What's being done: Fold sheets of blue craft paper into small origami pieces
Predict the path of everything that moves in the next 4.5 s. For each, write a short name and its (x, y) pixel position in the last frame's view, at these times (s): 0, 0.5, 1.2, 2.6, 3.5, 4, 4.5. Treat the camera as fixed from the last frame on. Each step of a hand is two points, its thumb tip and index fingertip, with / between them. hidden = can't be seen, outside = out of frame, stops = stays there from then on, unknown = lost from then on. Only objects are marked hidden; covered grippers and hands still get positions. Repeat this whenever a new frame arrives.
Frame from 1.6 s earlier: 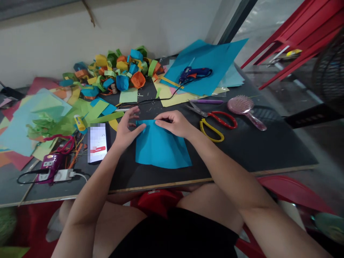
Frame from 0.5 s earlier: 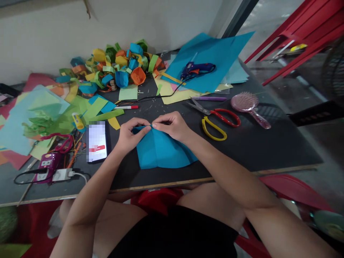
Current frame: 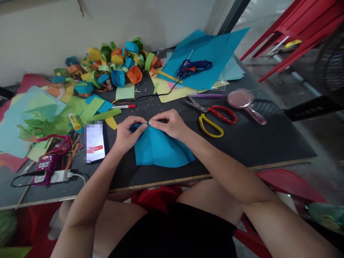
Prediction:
blue paper sheet: (162, 147) (161, 147) (167, 138) (152, 115) (148, 117) (147, 117) (158, 108)
left hand: (147, 125)/(145, 124) (144, 124)/(145, 123) (139, 118)/(139, 121) (123, 112)/(123, 111) (119, 113)/(117, 124) (118, 111)/(116, 124) (127, 114)/(125, 113)
right hand: (149, 124)/(147, 125) (149, 122)/(150, 126) (155, 111)/(170, 119) (164, 101)/(163, 105) (164, 101)/(176, 112) (164, 100)/(176, 112) (169, 97)/(172, 106)

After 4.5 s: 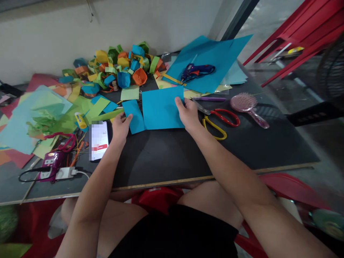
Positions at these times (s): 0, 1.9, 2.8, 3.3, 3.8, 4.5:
blue paper sheet: (162, 109) (153, 99) (158, 109) (133, 106) (144, 108) (143, 107)
narrow blue paper strip: (134, 117) (116, 108) stops
left hand: (132, 114)/(130, 113) (134, 114)/(132, 112) (148, 128)/(145, 110) (106, 109)/(112, 122) (120, 112)/(127, 108) (113, 106)/(116, 109)
right hand: (174, 98)/(176, 107) (174, 104)/(163, 99) (171, 107)/(169, 98) (163, 117)/(165, 117) (165, 113)/(165, 113) (170, 102)/(167, 103)

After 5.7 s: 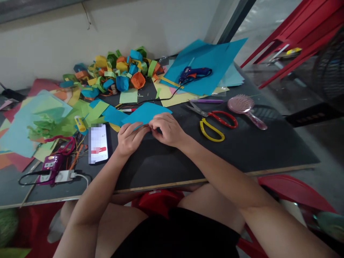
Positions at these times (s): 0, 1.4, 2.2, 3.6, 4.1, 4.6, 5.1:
blue paper sheet: (148, 114) (146, 113) (147, 119) (150, 116) (145, 122) (151, 118) (157, 104)
left hand: (144, 130)/(149, 129) (135, 124)/(136, 120) (147, 131)/(150, 130) (140, 129)/(140, 126) (155, 145)/(164, 145) (136, 118)/(130, 110) (141, 123)/(117, 105)
right hand: (155, 126)/(153, 131) (182, 102)/(184, 97) (160, 123)/(161, 124) (173, 108)/(176, 110) (157, 111)/(155, 117) (163, 109)/(161, 107) (173, 103)/(171, 102)

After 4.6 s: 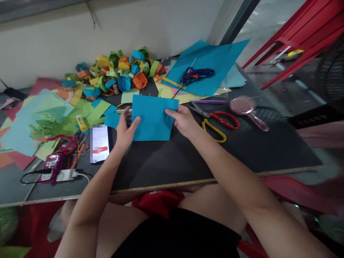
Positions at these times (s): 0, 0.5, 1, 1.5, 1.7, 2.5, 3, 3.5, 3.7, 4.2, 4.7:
blue paper sheet: (153, 118) (159, 104) (150, 114) (150, 114) (152, 111) (151, 112) (148, 113) (145, 113) (145, 114) (136, 112) (146, 114)
left hand: (138, 118)/(133, 109) (144, 122)/(120, 105) (148, 129)/(153, 123) (148, 129)/(153, 125) (149, 130)/(155, 125) (147, 130)/(154, 125) (146, 129)/(152, 125) (146, 128)/(151, 124) (148, 128)/(151, 127) (136, 122)/(140, 117) (149, 130)/(152, 126)
right hand: (166, 109)/(163, 107) (176, 104)/(174, 102) (157, 126)/(153, 127) (157, 126)/(155, 132) (158, 125)/(159, 132) (156, 125)/(154, 131) (157, 124)/(155, 130) (158, 124)/(155, 129) (157, 125)/(156, 131) (164, 119)/(164, 126) (160, 123)/(159, 131)

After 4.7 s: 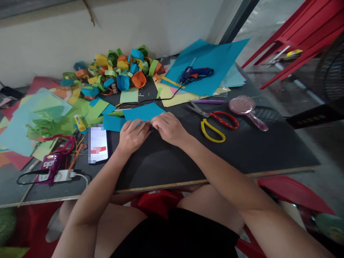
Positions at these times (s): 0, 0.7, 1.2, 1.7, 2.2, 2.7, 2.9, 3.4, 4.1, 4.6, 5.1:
blue paper sheet: (144, 113) (134, 111) (141, 114) (138, 115) (140, 116) (138, 114) (139, 114) (140, 115) (137, 109) (141, 113) (148, 113)
left hand: (148, 130)/(151, 126) (134, 123)/(137, 118) (142, 129)/(147, 128) (145, 130)/(148, 130) (144, 130)/(147, 129) (143, 130)/(148, 126) (144, 130)/(148, 126) (142, 127)/(146, 124) (154, 134)/(156, 126) (148, 132)/(155, 124) (147, 130)/(151, 126)
right hand: (159, 123)/(158, 131) (160, 121)/(160, 128) (156, 124)/(155, 131) (157, 125)/(157, 133) (159, 126)/(159, 136) (157, 126)/(159, 134) (158, 124)/(159, 133) (165, 121)/(167, 130) (156, 116)/(161, 127) (153, 125)/(152, 129) (157, 126)/(153, 131)

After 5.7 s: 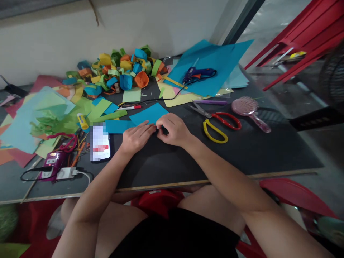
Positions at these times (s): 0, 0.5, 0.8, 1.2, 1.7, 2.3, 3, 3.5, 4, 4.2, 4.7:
blue paper sheet: (150, 115) (148, 117) (149, 118) (149, 119) (151, 116) (150, 117) (162, 102) (167, 94) (160, 103) (150, 111) (154, 113)
left hand: (151, 132)/(156, 129) (152, 133)/(156, 130) (151, 132)/(157, 130) (147, 130)/(153, 127) (143, 127)/(148, 124) (131, 120)/(123, 115) (113, 133)/(92, 132) (147, 115)/(131, 91) (153, 125)/(156, 121) (153, 124)/(154, 121) (155, 126)/(154, 127)
right hand: (163, 129)/(157, 130) (163, 131)/(159, 132) (163, 130)/(163, 134) (173, 122)/(177, 123) (184, 113)/(188, 114) (162, 122)/(154, 120) (177, 101)/(178, 111) (183, 98)/(175, 98) (168, 113)/(161, 113) (161, 121)/(153, 117) (163, 125)/(162, 122)

